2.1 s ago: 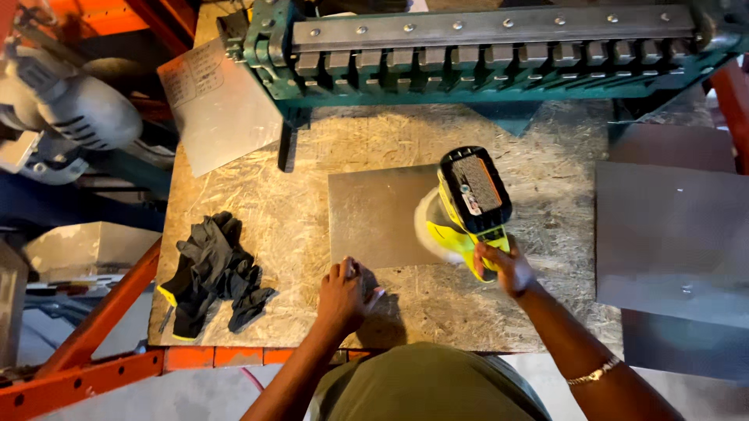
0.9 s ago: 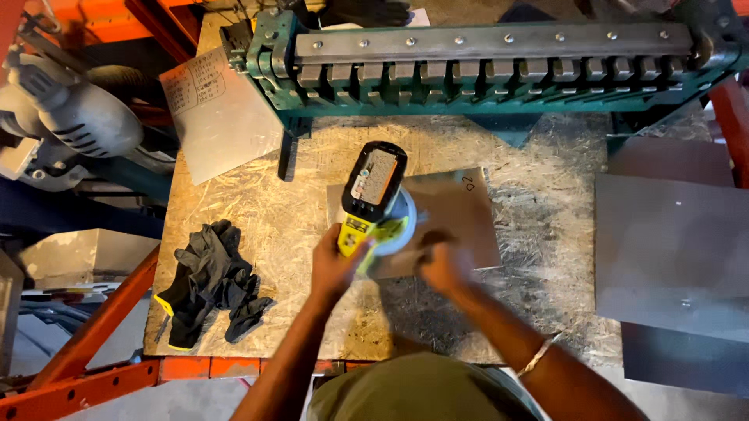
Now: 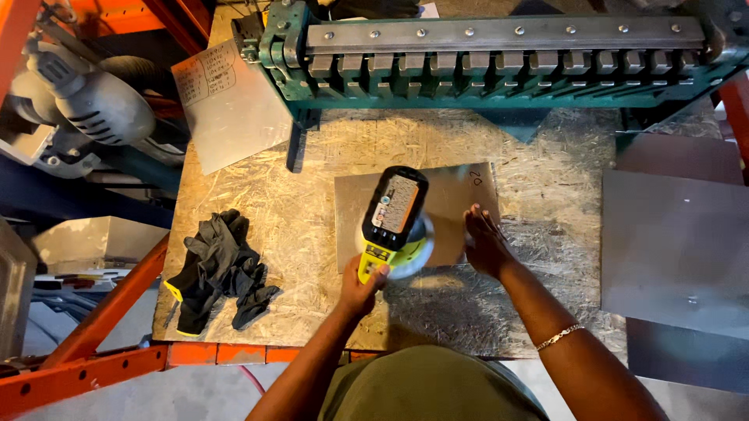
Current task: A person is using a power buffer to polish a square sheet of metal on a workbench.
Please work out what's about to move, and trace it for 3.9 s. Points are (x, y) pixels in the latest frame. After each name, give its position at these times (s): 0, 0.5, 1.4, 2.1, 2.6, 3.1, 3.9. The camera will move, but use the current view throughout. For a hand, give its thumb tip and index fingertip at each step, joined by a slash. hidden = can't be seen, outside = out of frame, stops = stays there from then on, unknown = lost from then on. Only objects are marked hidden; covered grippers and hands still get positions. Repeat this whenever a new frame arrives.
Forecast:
yellow-green cordless power buffer: (394, 228) (419, 230) (340, 226) (355, 166) (361, 203) (356, 225) (384, 213)
left hand: (391, 266)/(386, 278) (421, 275)/(411, 284) (346, 263)/(347, 277) (368, 193)/(366, 206) (345, 230)/(343, 241) (339, 263)/(337, 272) (376, 251)/(371, 264)

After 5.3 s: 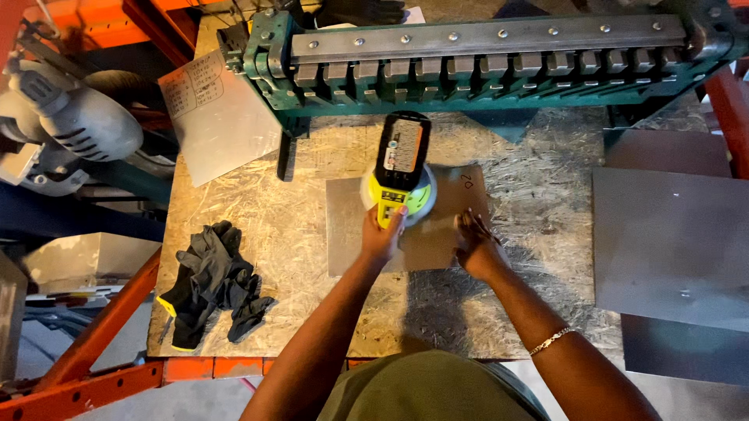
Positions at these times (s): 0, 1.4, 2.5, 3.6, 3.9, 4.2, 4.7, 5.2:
yellow-green cordless power buffer: (399, 175) (340, 204) (409, 188) (341, 216) (373, 222) (403, 210) (375, 200) (323, 202)
left hand: (409, 207)/(404, 218) (341, 239)/(344, 253) (414, 220)/(408, 229) (333, 249)/(331, 263) (367, 260)/(362, 270) (398, 252)/(391, 260) (368, 235)/(365, 245) (322, 233)/(321, 245)
right hand: (456, 251)/(458, 217) (454, 253)/(457, 216) (454, 254)/(463, 238) stops

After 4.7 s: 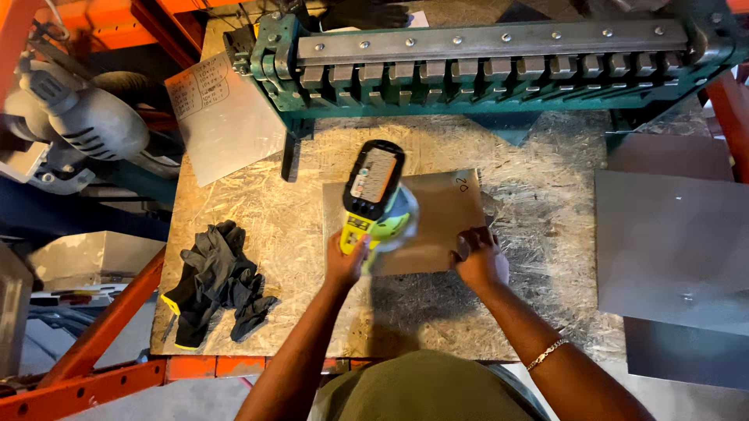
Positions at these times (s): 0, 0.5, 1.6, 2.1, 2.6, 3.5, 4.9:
yellow-green cordless power buffer: (377, 201) (325, 202) (339, 229) (343, 229) (341, 229) (374, 225) (325, 200)
left hand: (370, 236)/(367, 245) (324, 233)/(324, 245) (330, 264)/(329, 278) (333, 267)/(331, 282) (331, 267)/(330, 285) (367, 265)/(363, 276) (323, 230)/(323, 242)

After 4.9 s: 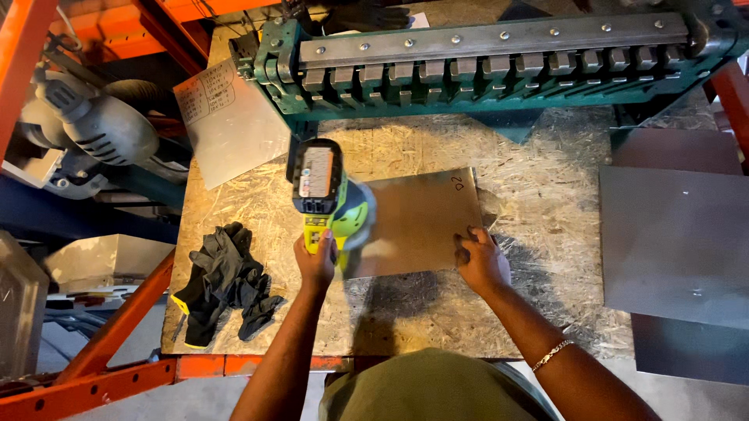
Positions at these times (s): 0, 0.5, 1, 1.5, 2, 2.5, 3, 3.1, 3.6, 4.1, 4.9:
yellow-green cordless power buffer: (328, 200) (346, 199) (410, 185) (441, 177) (449, 183) (391, 190) (325, 208) (318, 211) (320, 224) (335, 199) (347, 228)
left hand: (327, 229)/(326, 242) (344, 233)/(342, 244) (412, 218)/(407, 227) (447, 208)/(438, 218) (454, 220)/(445, 227) (386, 224)/(381, 230) (323, 242)/(324, 252) (316, 244)/(316, 255) (315, 258)/(318, 271) (327, 232)/(327, 247) (340, 264)/(339, 278)
right hand: (459, 255)/(455, 240) (455, 258)/(453, 239) (455, 264)/(455, 239) (452, 279)/(455, 256) (450, 278)/(456, 254) (451, 282)/(457, 255) (449, 280)/(454, 257) (450, 279)/(455, 257) (428, 263)/(431, 226) (429, 260)/(443, 221) (434, 260)/(447, 221)

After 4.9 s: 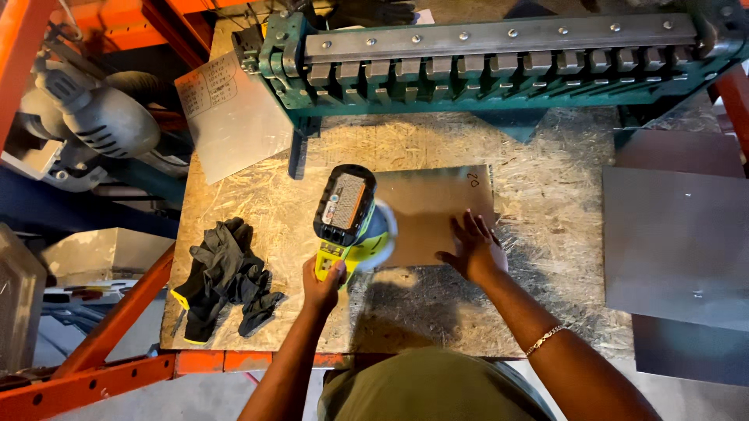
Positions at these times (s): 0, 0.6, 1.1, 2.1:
yellow-green cordless power buffer: (350, 223) (357, 183) (344, 202) (380, 224)
left hand: (343, 260)/(341, 274) (355, 216)/(355, 228) (335, 236)/(333, 249) (372, 262)/(370, 277)
right hand: (436, 257)/(450, 219) (437, 255)/(450, 215) (437, 255)/(450, 216) (451, 248)/(448, 219)

